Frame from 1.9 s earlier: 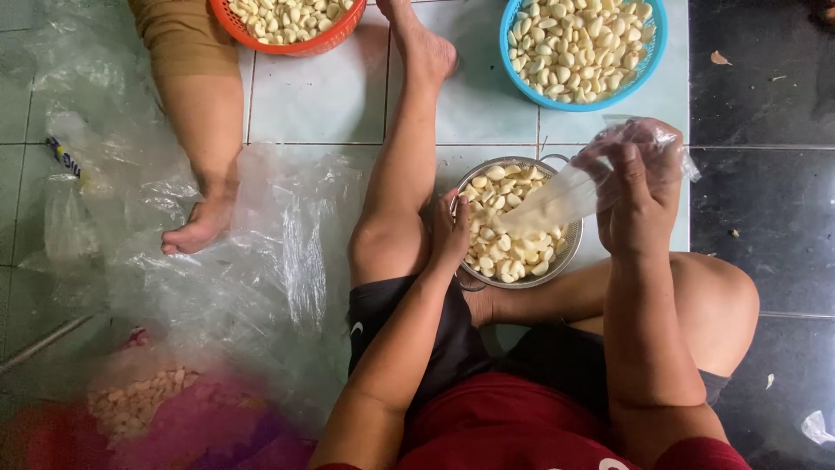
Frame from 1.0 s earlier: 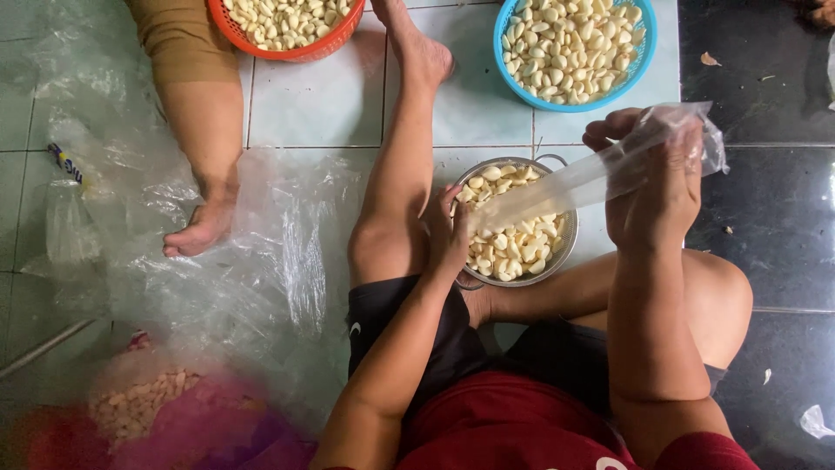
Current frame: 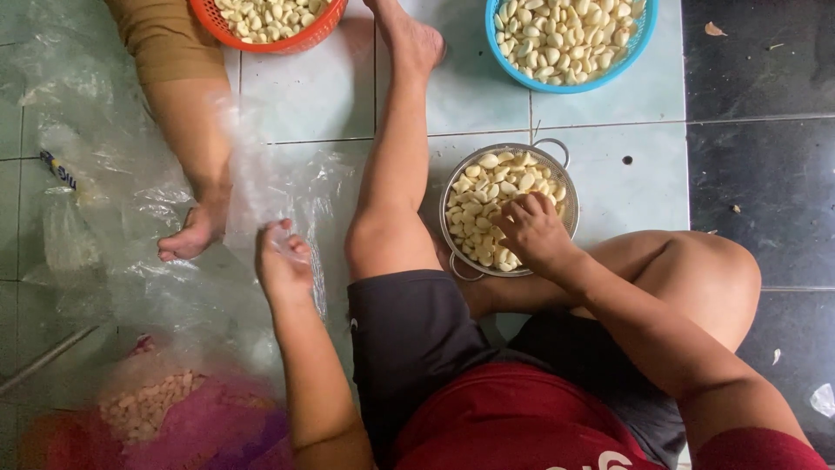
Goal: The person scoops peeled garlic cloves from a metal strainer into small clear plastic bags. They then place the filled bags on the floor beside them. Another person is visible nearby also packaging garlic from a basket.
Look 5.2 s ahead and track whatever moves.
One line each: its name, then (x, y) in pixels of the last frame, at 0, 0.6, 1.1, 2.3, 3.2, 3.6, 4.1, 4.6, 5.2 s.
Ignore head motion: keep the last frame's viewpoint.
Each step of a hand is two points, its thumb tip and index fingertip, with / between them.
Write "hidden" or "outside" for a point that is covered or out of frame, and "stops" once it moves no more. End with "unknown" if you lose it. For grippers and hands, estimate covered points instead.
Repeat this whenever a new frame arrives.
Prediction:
left hand: (275, 226)/(272, 226) (494, 242)/(483, 224) (487, 239)/(479, 228) (486, 248)/(486, 244) (497, 246)/(488, 218) (492, 245)/(490, 216) (495, 241)/(493, 233) (439, 242)/(436, 240) (331, 237)/(301, 223)
right hand: (503, 243)/(499, 222) (493, 241)/(492, 223) (490, 238)/(493, 229) (521, 209)/(515, 193) (495, 235)/(499, 233) (510, 220)/(508, 218) (501, 230)/(502, 228) (512, 211)/(510, 192) (502, 186)/(499, 178)

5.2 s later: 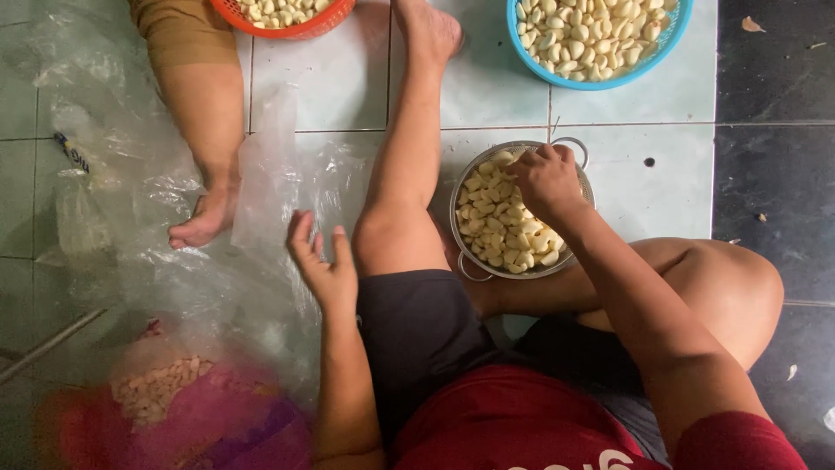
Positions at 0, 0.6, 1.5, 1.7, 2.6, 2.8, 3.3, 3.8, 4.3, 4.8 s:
peeled garlic clove: hidden (512, 219) (500, 231) (490, 233) hidden hidden hidden hidden hidden hidden
left hand: (339, 231)/(308, 216) (483, 229)/(488, 214) (501, 244)/(496, 224) (496, 243)/(490, 228) (491, 226)/(489, 205) (489, 226)/(491, 212) (469, 206)/(469, 189) (379, 106)/(362, 98) (365, 99)/(327, 80) (372, 87)/(349, 88)
right hand: (516, 183)/(513, 174) (518, 216)/(512, 209) (507, 233)/(507, 222) (528, 212)/(526, 203) (510, 234)/(504, 217) (520, 228)/(515, 221) (541, 204)/(543, 192) (479, 231)/(494, 183) (485, 232)/(492, 186) (486, 232)/(495, 185)

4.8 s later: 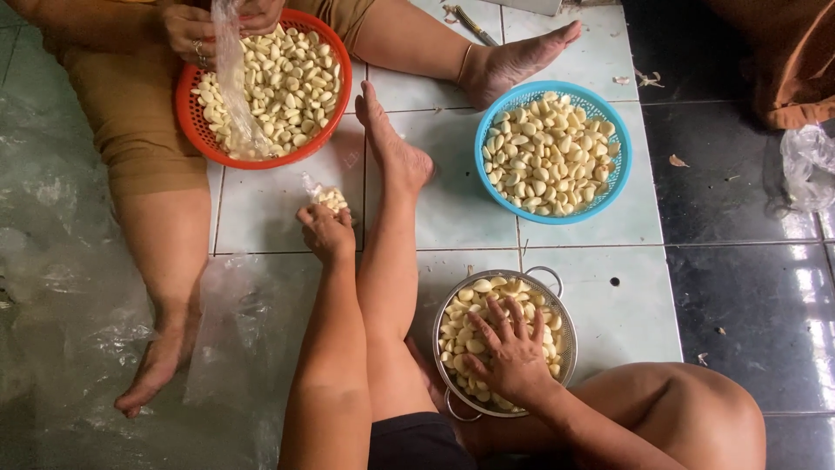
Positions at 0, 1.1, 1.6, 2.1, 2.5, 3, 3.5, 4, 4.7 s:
clear plastic bag of garlic cloves: (327, 201) (468, 372) (476, 371) (467, 382) (471, 385) (474, 380) (472, 378) (479, 387) (502, 427)
left hand: (342, 210)/(318, 211) (485, 393)/(456, 344) (478, 394)/(461, 346) (464, 389)/(459, 361) (464, 391)/(459, 363) (465, 392)/(461, 357) (456, 390)/(458, 361) (463, 396)/(466, 370) (497, 442)/(505, 401)
right hand: (464, 357)/(470, 310) (477, 361)/(474, 338) (489, 341)/(492, 334) (537, 320)/(530, 312) (490, 363)/(483, 353) (501, 359)/(495, 351) (508, 368)/(499, 340) (511, 344)/(508, 333) (576, 305)/(579, 305)

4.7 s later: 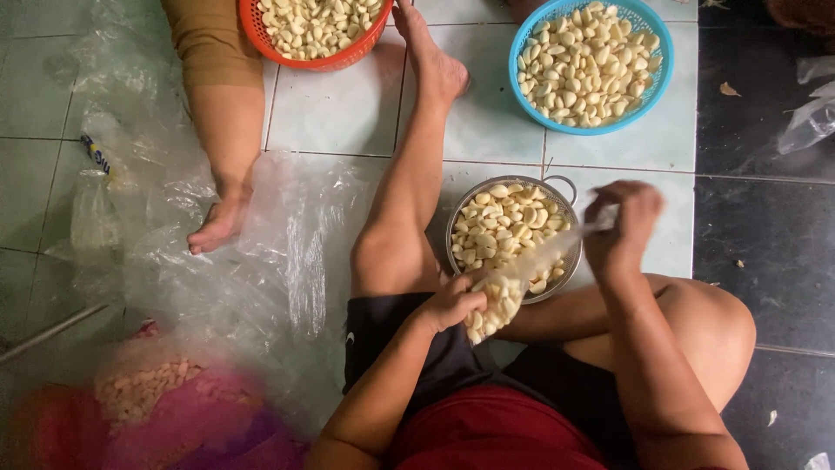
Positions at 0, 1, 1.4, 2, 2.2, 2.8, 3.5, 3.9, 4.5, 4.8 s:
clear plastic bag of garlic cloves: (502, 290) (542, 235) (556, 250) (662, 166) (665, 162) (657, 183) (668, 182) stops
left hand: (496, 300)/(510, 278) (532, 260)/(538, 283) (523, 274)/(514, 266) (447, 230)/(448, 217) (468, 225)/(454, 209) (471, 227)/(463, 216) stops
right hand: (592, 198)/(593, 191) (603, 264)/(574, 219) (610, 264)/(564, 212) (697, 180)/(681, 112) (662, 179)/(686, 109) (631, 205)/(661, 133) (655, 201)/(689, 129) (643, 199)/(669, 141) (642, 196)/(662, 144) (645, 186)/(671, 142)

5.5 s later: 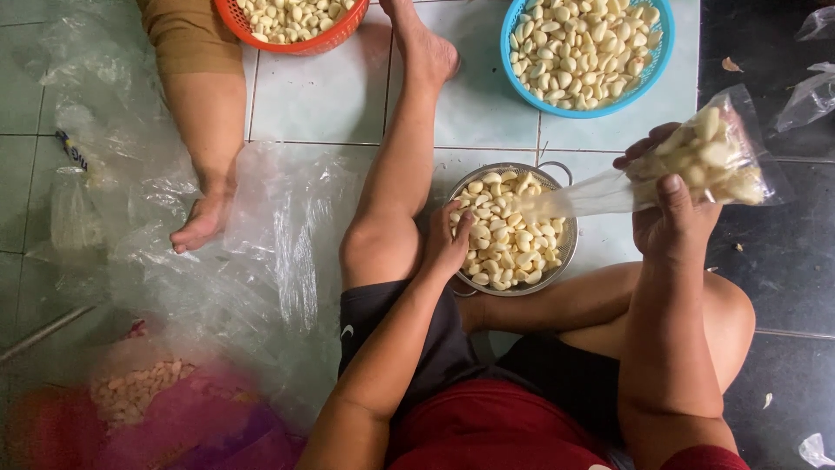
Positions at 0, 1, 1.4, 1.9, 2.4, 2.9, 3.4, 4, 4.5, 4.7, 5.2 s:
clear plastic bag of garlic cloves: (681, 167) (679, 169) (676, 170) (658, 175) (651, 177) (642, 177) (641, 176) (632, 182) (634, 184) (633, 184) (614, 186)
right hand: (666, 177)/(687, 125) (678, 154)/(697, 127) (677, 158)/(711, 118) (653, 162)/(683, 125) (651, 171)/(681, 124) (632, 175)/(658, 128) (636, 166)/(664, 125) (631, 162)/(665, 136) (637, 162)/(674, 137) (632, 163)/(672, 131) (625, 158)/(645, 135)

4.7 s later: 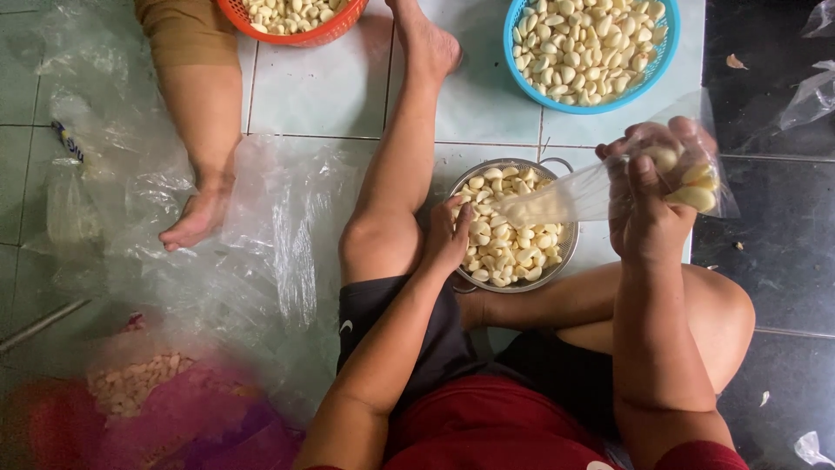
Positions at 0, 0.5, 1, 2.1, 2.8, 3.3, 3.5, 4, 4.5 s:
clear plastic bag of garlic cloves: (637, 180) (618, 183) (613, 182) (603, 185) (587, 186) (577, 185) (589, 180) (529, 185) (308, 182)
left hand: (466, 208)/(461, 198) (467, 208)/(461, 198) (468, 208)/(461, 198) (469, 209)/(462, 198) (469, 209)/(464, 199) (472, 208)/(464, 198) (476, 209)/(464, 197) (461, 220)/(457, 215) (299, 236)/(313, 226)
right hand: (636, 159)/(678, 127) (630, 154)/(651, 131) (622, 161)/(641, 140) (652, 172)/(658, 136) (675, 166)/(648, 145) (660, 180)/(613, 136) (707, 180)/(662, 125) (629, 168)/(594, 125) (481, 280)/(493, 218)

